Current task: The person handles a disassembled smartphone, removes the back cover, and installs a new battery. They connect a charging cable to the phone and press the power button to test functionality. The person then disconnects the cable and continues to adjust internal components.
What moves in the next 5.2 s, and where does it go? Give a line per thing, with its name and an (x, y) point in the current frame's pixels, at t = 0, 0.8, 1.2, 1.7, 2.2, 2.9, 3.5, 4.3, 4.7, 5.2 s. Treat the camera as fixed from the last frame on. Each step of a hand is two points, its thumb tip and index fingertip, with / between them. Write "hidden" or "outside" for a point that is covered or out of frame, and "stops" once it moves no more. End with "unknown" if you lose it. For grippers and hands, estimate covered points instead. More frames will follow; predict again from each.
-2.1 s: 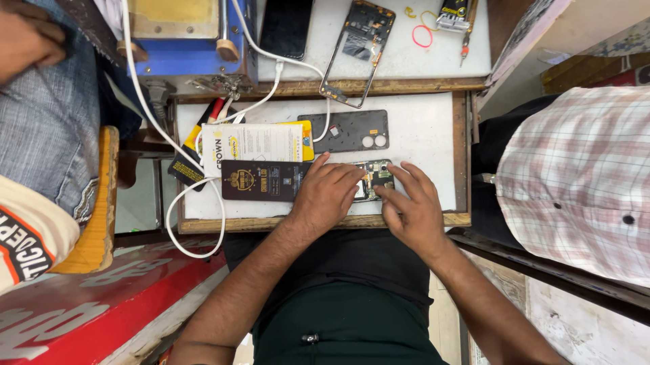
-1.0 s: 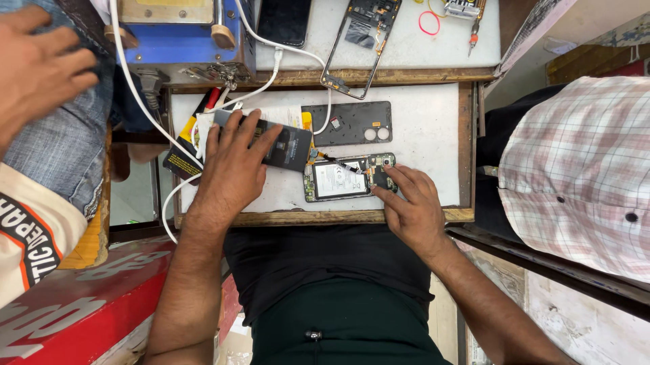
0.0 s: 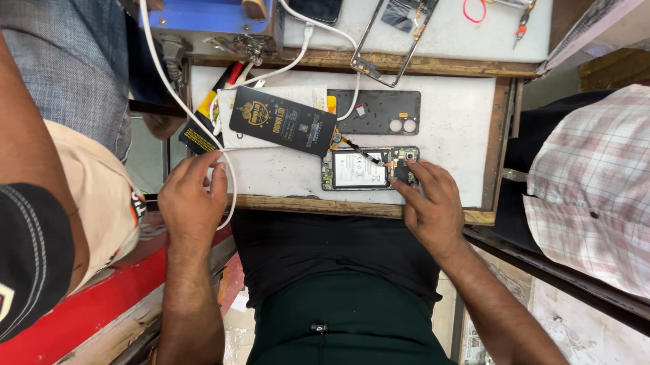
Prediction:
white charging cable: (223, 155) (222, 155) (229, 188) (219, 179) (231, 185) (243, 179) stops
left hand: (221, 166)/(215, 154) (235, 159)/(220, 147) (198, 201)/(193, 189) (287, 181)/(288, 169) (307, 184)/(306, 172) (307, 178)/(304, 165) (310, 180)/(308, 166) (311, 177)/(309, 166) stops
right hand: (412, 192)/(394, 181) (411, 195)/(395, 186) (411, 196)/(394, 184) (415, 192)/(399, 180) (411, 190)/(395, 183) (406, 193)/(396, 180) (401, 190)/(393, 167) (402, 186)/(395, 167) stops

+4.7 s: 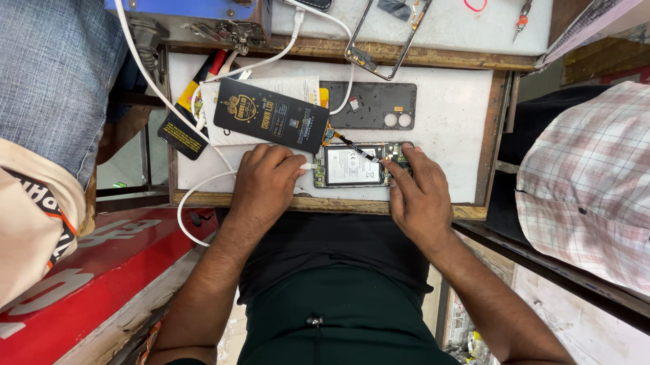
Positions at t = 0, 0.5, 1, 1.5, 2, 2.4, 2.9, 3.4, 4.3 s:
white charging cable: (232, 172) (222, 202) (216, 214) (215, 223) (188, 277) (197, 272) (181, 282) (186, 278) (179, 264)

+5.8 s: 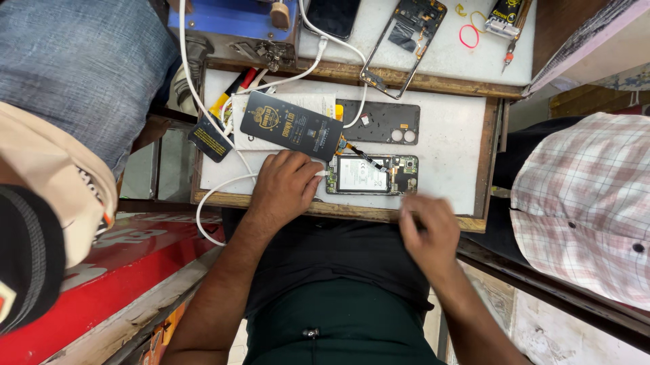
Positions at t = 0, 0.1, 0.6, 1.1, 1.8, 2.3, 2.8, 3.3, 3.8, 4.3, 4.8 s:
black replacement phone screen with gold print: (291, 127) (291, 127) (291, 127) (296, 128) (346, 131) (336, 124) stops
white printed paper sleeve: (290, 98) (290, 98) (290, 98) (315, 107) (335, 124) (307, 126) stops
left hand: (319, 180)/(320, 167) (318, 180)/(319, 168) (305, 171)/(307, 146) (290, 158)/(311, 97) (322, 148)/(367, 115) (330, 227)/(340, 200) (353, 232)/(352, 219) (344, 205)/(350, 184) (357, 197)/(359, 183) (368, 201)/(368, 187) (355, 243)/(351, 218)
right hand: (403, 208)/(402, 203) (389, 253)/(388, 252) (427, 347)/(424, 344) (422, 352)/(426, 351) (412, 331)/(408, 327) (419, 346)/(416, 345) (332, 203)/(333, 194) (319, 202)/(320, 185) (326, 189)/(329, 169) (325, 187)/(329, 166) (324, 200)/(330, 178)

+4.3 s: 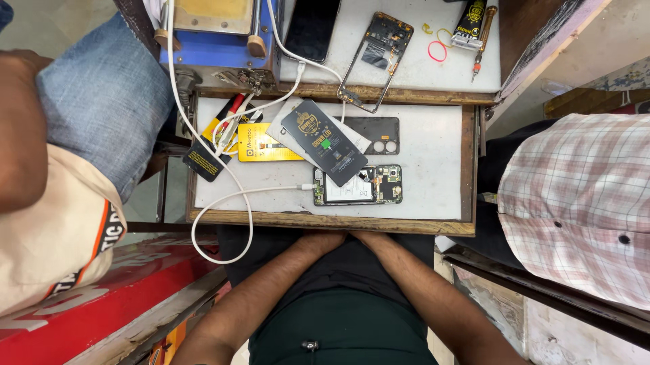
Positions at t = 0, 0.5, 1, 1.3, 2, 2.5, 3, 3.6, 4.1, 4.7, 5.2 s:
left hand: (360, 212)/(360, 199) (351, 254)/(347, 230) (340, 240)/(344, 211) (374, 220)/(380, 182) (380, 218)/(370, 199) (380, 219)/(377, 184) stops
right hand: (318, 201)/(322, 180) (318, 213)/(324, 192) (323, 237)/(320, 229) (343, 267)/(343, 255) (380, 173)/(362, 153) (386, 179)/(371, 161) (374, 164)/(372, 162) (365, 169)/(362, 165) stops

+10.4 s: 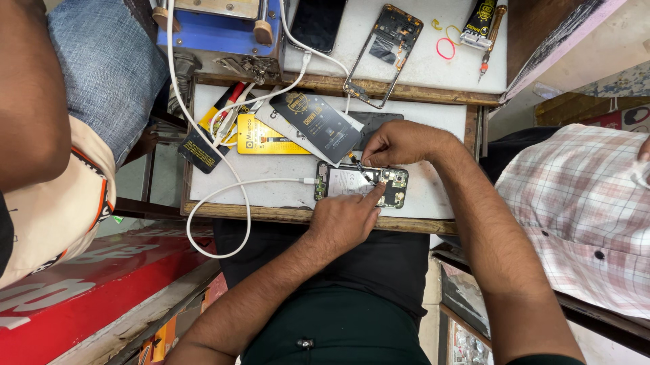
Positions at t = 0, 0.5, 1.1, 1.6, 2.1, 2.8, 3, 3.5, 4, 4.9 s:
black replacement phone screen with gold print: (316, 126) (316, 126) (316, 126) (321, 128) (312, 131) (316, 138) (314, 151) (309, 146) stops
white printed paper sleeve: (292, 134) (292, 134) (292, 134) (316, 151) (336, 121) (337, 125) (335, 133) (323, 128) stops
left hand: (380, 213)/(380, 186) (380, 214)/(381, 187) (372, 219)/(377, 191) (305, 148)/(329, 99) (299, 154)/(323, 109) (302, 165)/(320, 114) (301, 172)/(320, 117) (295, 188)/(294, 171) (298, 194)/(294, 186) (299, 193)/(293, 184)
right hand: (368, 166)/(365, 163) (369, 167)/(366, 164) (374, 164)/(369, 159) (364, 193)/(369, 166) (369, 200)/(374, 175) (383, 189)/(387, 175) (382, 192)/(385, 173) (389, 219)/(407, 172) (388, 206)/(394, 178) (382, 198)/(387, 181)

